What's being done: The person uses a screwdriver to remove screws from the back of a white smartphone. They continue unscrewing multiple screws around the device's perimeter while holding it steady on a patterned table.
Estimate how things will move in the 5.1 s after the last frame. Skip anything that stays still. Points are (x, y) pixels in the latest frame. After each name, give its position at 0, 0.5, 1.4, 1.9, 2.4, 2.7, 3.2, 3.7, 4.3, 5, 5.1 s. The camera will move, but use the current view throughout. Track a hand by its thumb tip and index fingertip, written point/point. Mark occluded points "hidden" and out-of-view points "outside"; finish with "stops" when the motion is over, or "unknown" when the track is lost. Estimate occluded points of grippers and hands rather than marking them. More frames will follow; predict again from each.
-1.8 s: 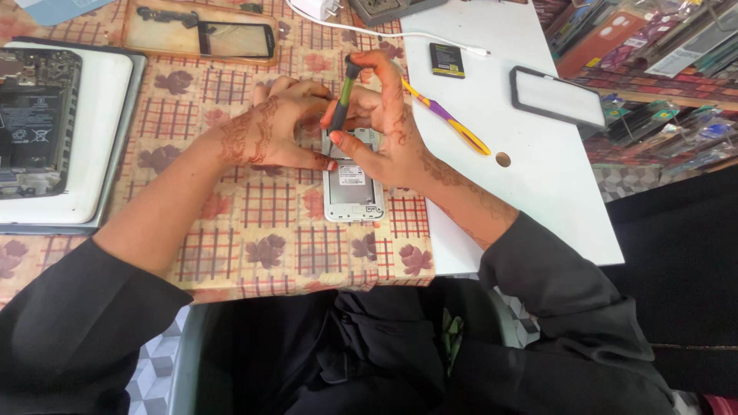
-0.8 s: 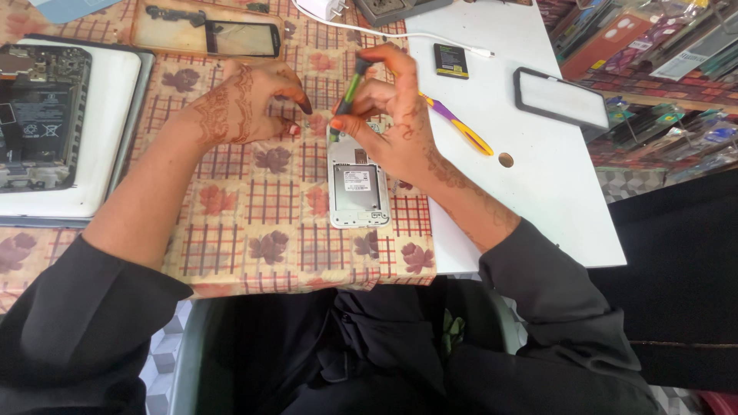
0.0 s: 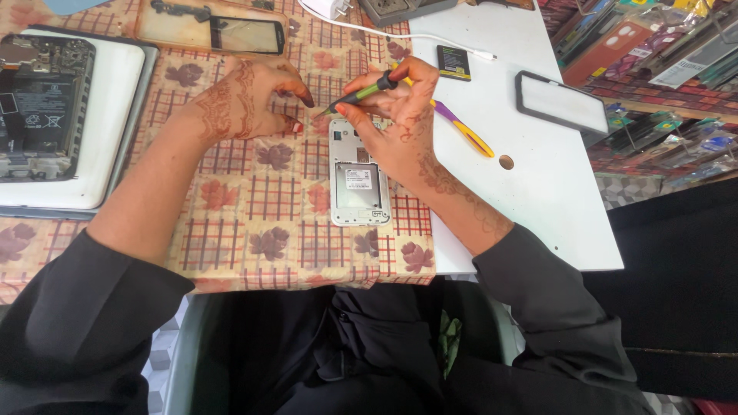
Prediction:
green and black screwdriver: (362, 93) (374, 88) (373, 90) (375, 88) (357, 136) (351, 146) stops
left hand: (294, 133)/(303, 103) (317, 146)/(321, 121) (314, 147)/(314, 127) (308, 144)/(312, 126) (298, 133)/(300, 118) (298, 135)/(301, 119) (300, 143)/(305, 120) (300, 192)/(320, 178) (322, 209)/(299, 200) (331, 215)/(312, 205) (329, 216)/(306, 206)
right hand: (347, 106)/(391, 78) (361, 103)/(409, 69) (359, 105)/(406, 69) (360, 104)/(409, 68) (349, 154)/(379, 93) (348, 164)/(365, 98) (345, 170)/(361, 102) (344, 171)/(359, 103) (346, 168)/(362, 101) stops

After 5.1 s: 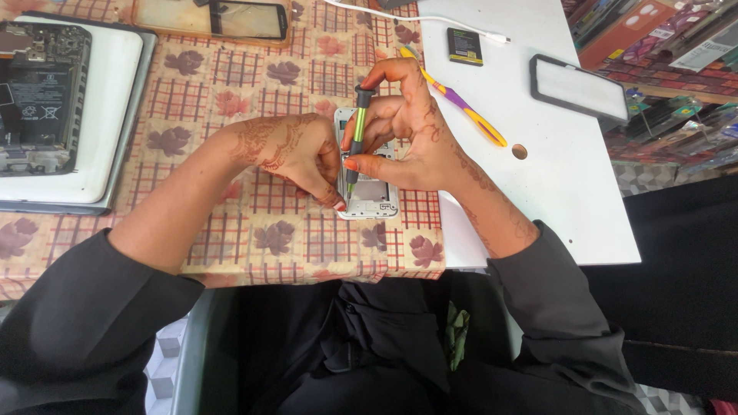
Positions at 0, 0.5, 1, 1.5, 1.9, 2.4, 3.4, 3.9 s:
green and black screwdriver: (357, 138) (357, 139) (361, 134) (362, 136) (362, 136) (360, 139) (355, 171) (371, 167)
left hand: (334, 211)/(310, 199) (338, 217)/(313, 203) (336, 214)/(313, 202) (336, 216)/(313, 199) (337, 217)/(312, 200) (327, 214)/(310, 201) (295, 94)/(295, 76) (258, 69)/(270, 58)
right hand: (353, 161)/(370, 87) (353, 161)/(368, 87) (356, 157)/(377, 87) (358, 157)/(381, 88) (357, 160)/(380, 88) (357, 161)/(379, 90) (355, 196)/(369, 149) (357, 184)/(380, 138)

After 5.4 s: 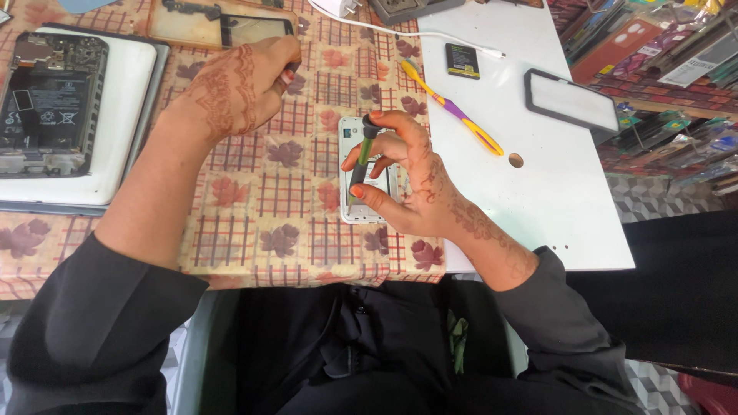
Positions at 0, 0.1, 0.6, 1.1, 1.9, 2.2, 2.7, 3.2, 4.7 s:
green and black screwdriver: (362, 159) (362, 158) (361, 159) (363, 157) (364, 165) (363, 163) (371, 181) (364, 170) (397, 129)
left hand: (269, 85)/(284, 61) (275, 86)/(289, 64) (258, 97)/(255, 94) (303, 115)/(293, 112) (299, 131)/(306, 118) (298, 129)/(308, 119) (319, 165)/(331, 152) (312, 173)/(316, 154) (340, 127)/(327, 114)
right hand: (357, 191)/(374, 116) (358, 192)/(375, 115) (359, 187)/(375, 115) (359, 187)/(376, 114) (363, 184)/(378, 127) (362, 190)/(378, 132) (357, 215)/(395, 150) (364, 205)/(386, 153) (386, 145)/(430, 87)

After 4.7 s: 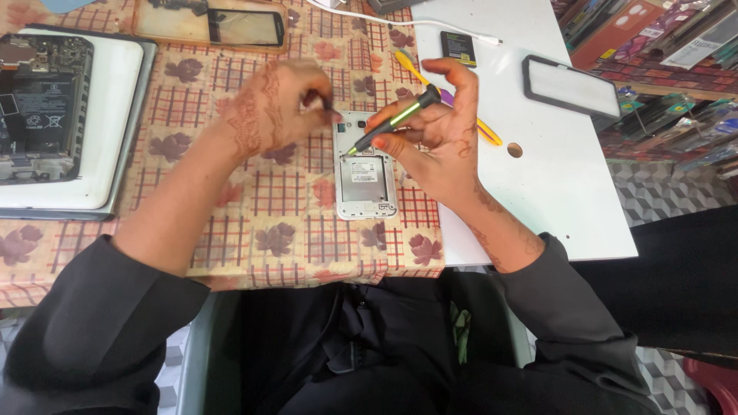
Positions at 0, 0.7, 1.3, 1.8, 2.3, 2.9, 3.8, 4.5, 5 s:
green and black screwdriver: (392, 122) (381, 129) (415, 142) (410, 146) (409, 146) (408, 147) (445, 172) (396, 138) (435, 144)
left hand: (334, 122)/(322, 109) (307, 100)/(299, 91) (308, 98)/(300, 88) (307, 100)/(299, 89) (306, 101)/(299, 91) (306, 103)/(298, 93) (361, 208)/(387, 126) (356, 212)/(386, 151) (355, 213)/(385, 155)
right hand: (381, 138)/(425, 78) (367, 143)/(395, 111) (397, 152)/(416, 98) (391, 154)/(398, 102) (392, 152)/(399, 102) (391, 154)/(398, 103) (440, 180)/(487, 157) (405, 162)/(410, 106) (429, 157)/(468, 116)

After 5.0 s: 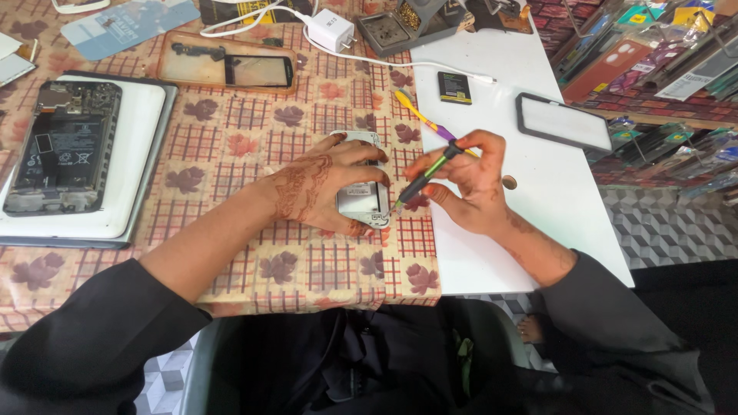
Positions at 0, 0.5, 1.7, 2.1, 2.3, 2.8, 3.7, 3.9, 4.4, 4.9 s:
green and black screwdriver: (428, 174) (416, 199) (412, 199) (409, 207) (408, 212) (404, 197) (405, 227) (401, 224) (402, 220) (407, 191)
left hand: (355, 239)/(383, 184) (357, 238)/(382, 184) (365, 239)/(378, 211) (369, 238)/(380, 207) (368, 236)/(379, 207) (369, 235)/(383, 204) (374, 236)/(384, 207) (365, 234)/(379, 212) (366, 234)/(377, 209) (372, 236)/(385, 200)
right hand: (423, 186)/(457, 149) (407, 208)/(437, 183) (393, 216)/(428, 179) (398, 212)/(414, 186) (390, 243)/(420, 199) (402, 217)/(421, 180) (384, 245)/(408, 228) (397, 229)/(412, 223) (398, 226)/(413, 219) (405, 202)/(426, 166)

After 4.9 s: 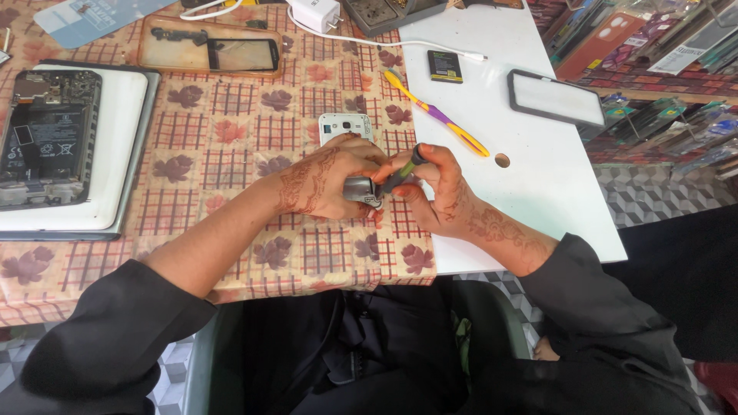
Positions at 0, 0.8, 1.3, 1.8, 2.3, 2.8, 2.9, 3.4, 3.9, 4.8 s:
green and black screwdriver: (400, 174) (406, 181) (402, 195) (390, 212) (399, 176) (402, 177) (403, 173) (407, 170) (408, 176) (411, 176)
left hand: (366, 222)/(378, 185) (367, 222)/(381, 193) (366, 219)/(380, 196) (363, 220)/(374, 202) stops
right hand: (398, 186)/(419, 148) (391, 208)/(425, 153) (387, 213)/(415, 180) (384, 210)/(385, 218) (384, 207)/(409, 152) (395, 196)/(418, 157) (395, 197)/(423, 149) (393, 193)/(428, 145) (391, 205)/(425, 150) (398, 198)/(427, 151)

